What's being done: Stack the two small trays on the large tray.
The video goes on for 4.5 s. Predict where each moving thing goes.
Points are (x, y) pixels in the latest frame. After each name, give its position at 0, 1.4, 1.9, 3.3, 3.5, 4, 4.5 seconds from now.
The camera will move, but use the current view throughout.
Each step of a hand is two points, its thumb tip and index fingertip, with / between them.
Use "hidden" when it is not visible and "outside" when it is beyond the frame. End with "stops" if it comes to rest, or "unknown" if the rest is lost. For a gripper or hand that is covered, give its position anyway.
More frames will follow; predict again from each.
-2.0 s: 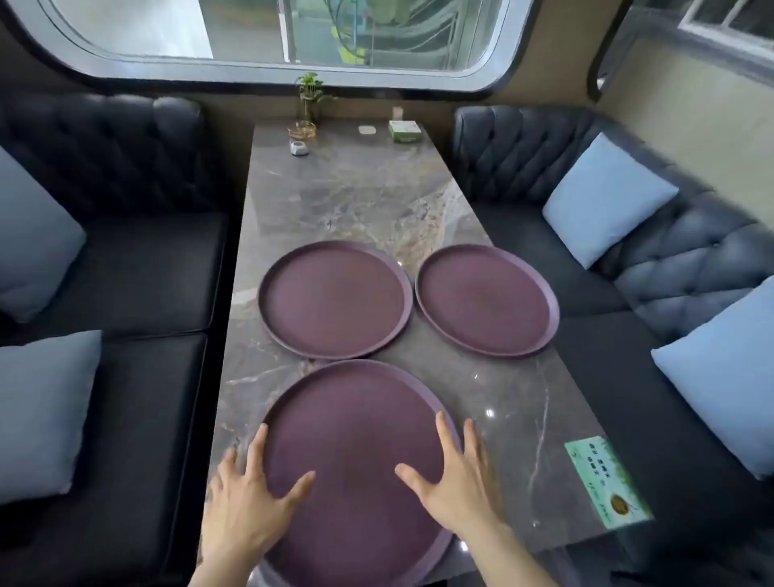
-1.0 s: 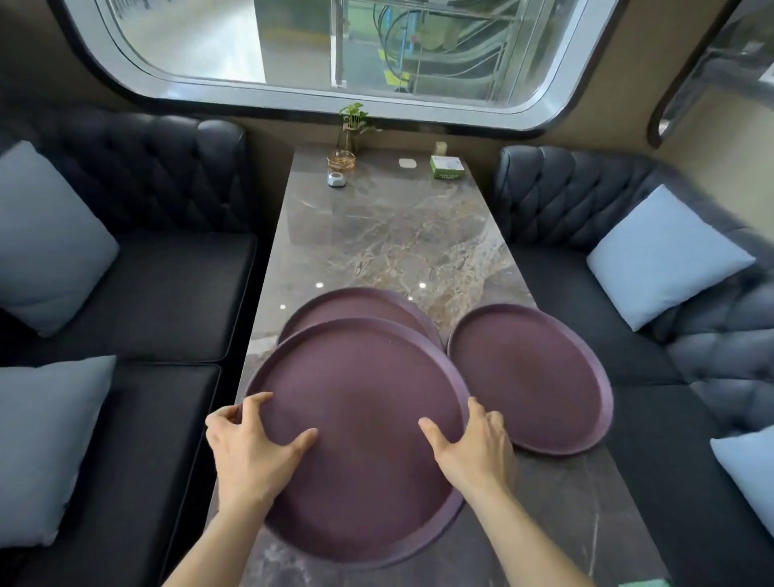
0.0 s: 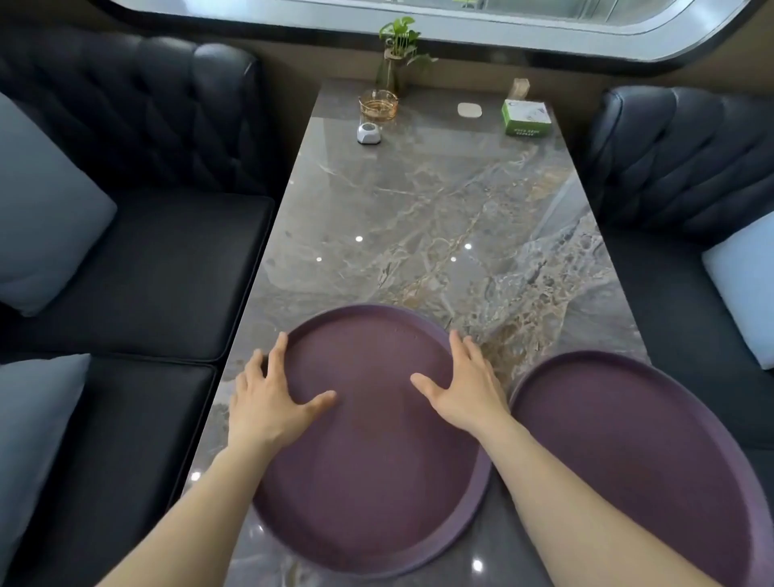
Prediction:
round purple tray: (369, 436) outside outside outside outside hidden hidden
round purple tray with embossed logo: (641, 470) (641, 470) (641, 470) outside outside outside outside
left hand: (335, 390)/(278, 331) outside/(349, 543) outside/(403, 573) (488, 550)/(428, 493) outside outside outside
right hand: (415, 371)/(459, 326) outside outside/(624, 581) outside/(766, 584) outside outside outside

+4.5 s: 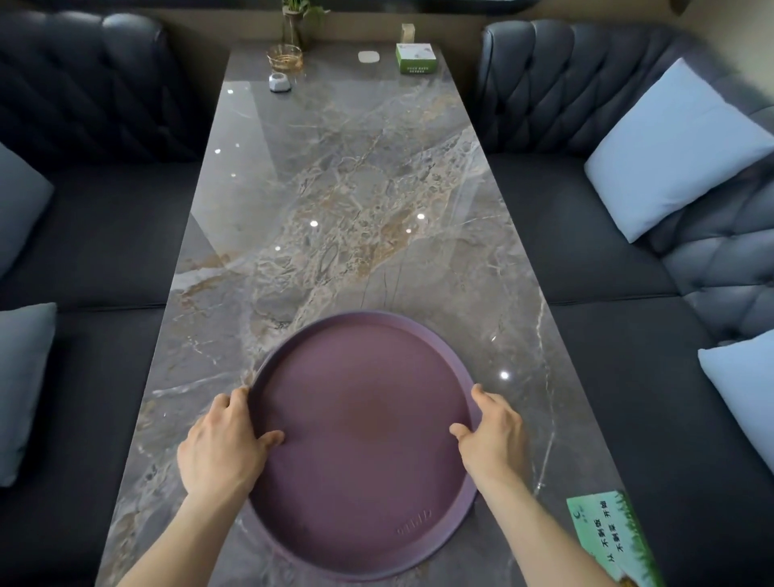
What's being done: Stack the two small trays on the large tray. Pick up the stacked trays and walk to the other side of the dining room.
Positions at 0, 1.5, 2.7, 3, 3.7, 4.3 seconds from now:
round purple tray with embossed logo: (362, 442) (356, 426) (285, 100) (378, 154) hidden hidden
left hand: (283, 433)/(243, 394) (298, 420)/(235, 383) outside outside unknown
right hand: (460, 425)/(480, 383) (414, 403)/(475, 365) outside (739, 4)/outside unknown

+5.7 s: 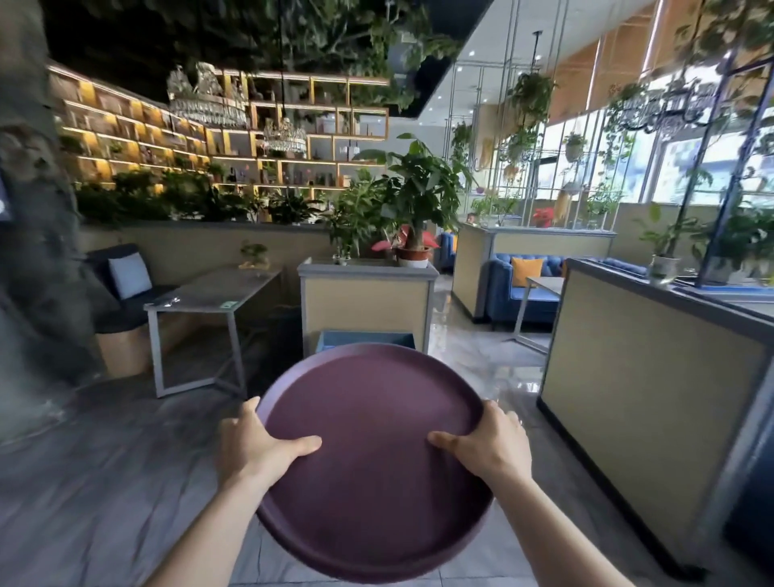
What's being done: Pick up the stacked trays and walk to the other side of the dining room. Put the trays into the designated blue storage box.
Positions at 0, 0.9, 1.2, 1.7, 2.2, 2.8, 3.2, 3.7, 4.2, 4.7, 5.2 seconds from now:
round purple tray with embossed logo: (373, 460) (352, 364) (353, 348) (369, 327) (372, 335) (365, 357) stops
left hand: (323, 440)/(257, 399) (326, 350)/(292, 332) (330, 336)/(301, 321) (352, 319)/(326, 309) (358, 331)/(334, 325) (350, 358)/(329, 353) (351, 359)/(331, 354) (352, 360)/(331, 354) (350, 362)/(331, 356) (363, 361)/(337, 349) (365, 364)/(342, 352)
right hand: (426, 432)/(474, 416) (379, 349)/(412, 345) (376, 336)/(405, 333) (388, 319)/(409, 318) (390, 329)/(409, 327) (383, 351)/(399, 350) (385, 354)/(400, 352) (388, 357)/(402, 351) (387, 363)/(402, 355) (379, 366)/(401, 352) (376, 369)/(394, 352)

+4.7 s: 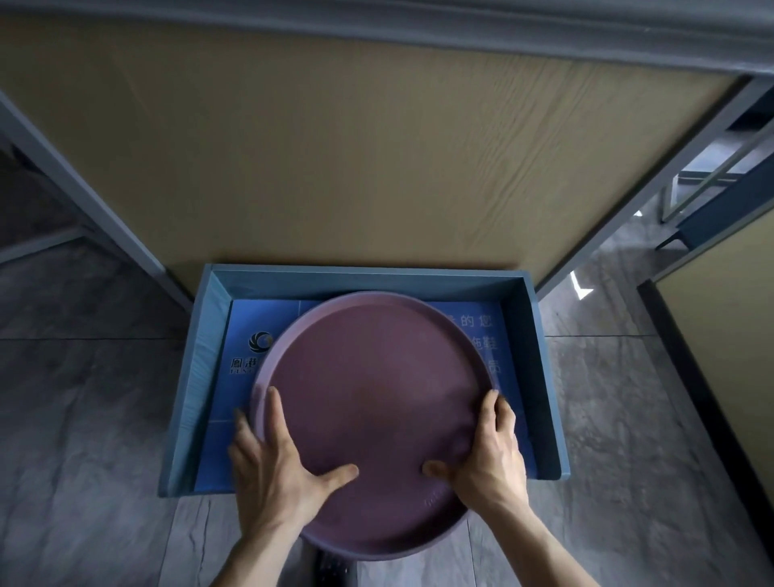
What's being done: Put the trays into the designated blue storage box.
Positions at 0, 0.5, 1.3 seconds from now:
left hand: (364, 468)/(264, 387) (372, 480)/(283, 389) (366, 475)/(353, 346)
right hand: (422, 464)/(495, 384) (412, 501)/(473, 384) (418, 495)/(418, 357)

